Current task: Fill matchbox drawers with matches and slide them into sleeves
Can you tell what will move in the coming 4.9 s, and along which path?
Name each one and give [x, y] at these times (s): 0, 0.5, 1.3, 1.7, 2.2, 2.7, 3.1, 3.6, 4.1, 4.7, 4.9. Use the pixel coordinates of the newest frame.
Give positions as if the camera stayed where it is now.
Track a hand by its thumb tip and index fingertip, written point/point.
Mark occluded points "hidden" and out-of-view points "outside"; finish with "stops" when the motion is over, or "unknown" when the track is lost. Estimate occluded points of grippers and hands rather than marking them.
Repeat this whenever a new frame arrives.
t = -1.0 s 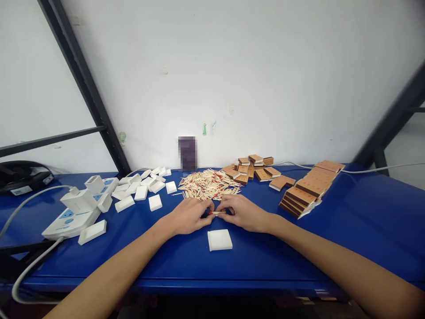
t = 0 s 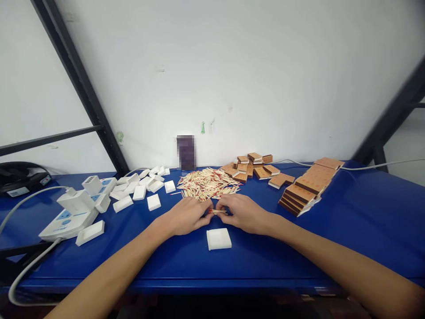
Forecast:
white matchbox drawer: [218, 238] [218, 238] [218, 238] [217, 235] [215, 232] [216, 230] [213, 226] [212, 225] [212, 225] [217, 228] [217, 228]
bunch of red-tipped matches: [217, 212] [217, 235] [217, 234] [218, 233] [215, 231] [216, 229] [213, 225] [212, 225] [212, 224] [215, 229] [216, 230]
left hand: [212, 214]/[207, 215] [189, 193]/[195, 195] [190, 163]/[180, 166] [189, 161]/[179, 164] [191, 183]/[196, 185] [212, 240]/[214, 217] [208, 235]/[206, 224] [207, 232]/[211, 226] [206, 230]/[210, 224] [212, 233]/[213, 229] [212, 235]/[214, 228]
right hand: [219, 215]/[220, 215] [222, 237]/[220, 239] [220, 238]/[223, 241] [219, 245]/[216, 232] [222, 241]/[218, 231] [222, 242]/[225, 230] [220, 238]/[220, 228] [221, 231]/[217, 231] [222, 228]/[215, 226] [233, 198]/[228, 192] [233, 195]/[228, 191]

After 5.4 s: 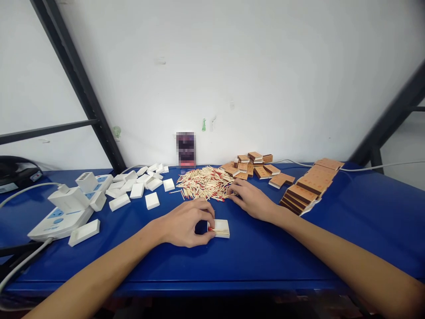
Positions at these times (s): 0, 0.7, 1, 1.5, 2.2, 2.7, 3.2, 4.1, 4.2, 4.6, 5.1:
white matchbox drawer: [218, 229] [219, 229] [219, 229] [219, 229] [219, 229] [220, 231] [220, 236] stops
bunch of red-tipped matches: [218, 230] [218, 232] [218, 232] [218, 232] [218, 232] [219, 234] [221, 239] stops
bunch of red-tipped matches: hidden [221, 204] [220, 207] [218, 211] stops
left hand: [214, 236]/[213, 234] [205, 202]/[205, 206] [208, 207]/[211, 209] [202, 199]/[206, 196] [204, 209]/[209, 211] [210, 233]/[209, 228] [206, 213]/[211, 214] [213, 231]/[214, 223] [210, 219]/[212, 218] [211, 219]/[214, 215] [209, 215]/[214, 215]
right hand: [230, 195]/[228, 197] [224, 203]/[221, 204] [223, 205]/[220, 207] [222, 209]/[219, 212] [220, 213]/[214, 215] [219, 213]/[213, 216] [221, 209]/[217, 211] [226, 212]/[226, 210] [227, 217]/[226, 215] [226, 218]/[221, 216] [225, 219]/[225, 219]

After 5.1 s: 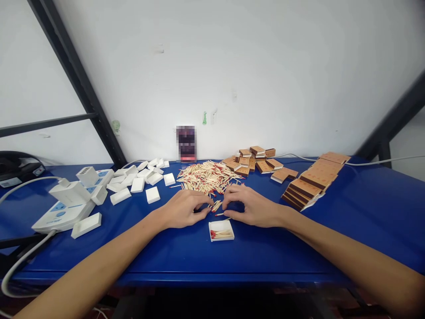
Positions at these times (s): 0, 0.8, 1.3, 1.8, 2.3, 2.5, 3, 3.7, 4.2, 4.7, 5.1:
right hand: [224, 213]/[224, 213] [225, 210]/[220, 210] [224, 209]/[215, 206] [223, 209]/[222, 209] [234, 198]/[226, 198] [236, 204]/[226, 201] [236, 204]/[231, 201] [229, 197]/[226, 200] [233, 197]/[228, 201] [226, 200]/[226, 202] [227, 202]/[222, 207]

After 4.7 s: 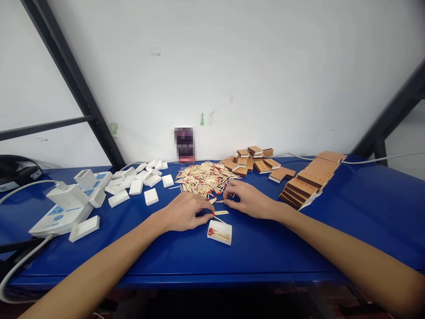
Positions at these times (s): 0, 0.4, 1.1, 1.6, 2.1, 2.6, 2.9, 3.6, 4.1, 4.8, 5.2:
left hand: [212, 215]/[214, 215] [212, 210]/[213, 208] [207, 214]/[215, 214] [204, 207]/[211, 207] [201, 206]/[209, 206] [204, 208]/[211, 206] [205, 207]/[213, 206] [205, 209]/[214, 204] [202, 208]/[215, 205] [205, 210]/[216, 205] [204, 210]/[218, 207]
right hand: [224, 201]/[225, 202] [226, 202]/[220, 208] [234, 199]/[230, 201] [220, 216]/[222, 208] [220, 214]/[222, 211] [229, 199]/[223, 201] [228, 201]/[215, 201] [228, 197]/[221, 199] [230, 196]/[224, 196] [233, 199]/[227, 199] [226, 197]/[220, 199]

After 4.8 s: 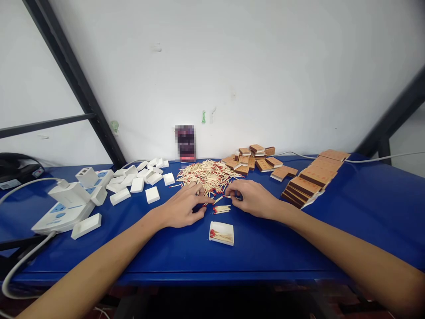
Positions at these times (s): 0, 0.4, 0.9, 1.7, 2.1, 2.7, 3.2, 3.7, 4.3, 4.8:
left hand: [206, 208]/[217, 203] [205, 208]/[219, 205] [203, 206]/[221, 206] [209, 211]/[220, 205] [211, 214]/[221, 206] [210, 212]/[220, 203] [210, 213]/[220, 204] [210, 213]/[221, 204] [210, 215]/[220, 205] [210, 218]/[222, 208]
right hand: [235, 197]/[228, 197] [227, 196]/[221, 198] [231, 195]/[222, 197] [231, 197]/[222, 198] [231, 196]/[223, 198] [232, 198]/[222, 198] [231, 198]/[221, 199] [231, 198]/[220, 198] [231, 201]/[220, 202] [230, 202]/[220, 206]

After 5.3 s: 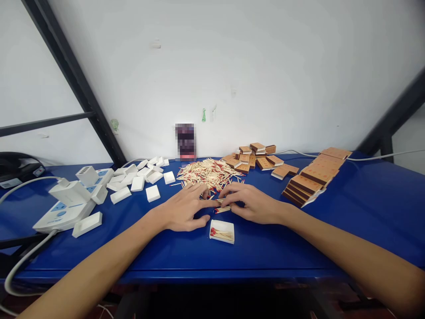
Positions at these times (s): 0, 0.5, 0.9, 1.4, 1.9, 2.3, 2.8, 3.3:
left hand: [210, 218]/[222, 206] [207, 211]/[217, 204] [206, 204]/[212, 202] [211, 206]/[216, 202] [217, 212]/[215, 207] [215, 208]/[214, 208] [216, 207]/[212, 208] [214, 207]/[209, 208]
right hand: [231, 204]/[221, 210] [231, 205]/[217, 211] [229, 206]/[218, 208] [224, 207]/[217, 207] stops

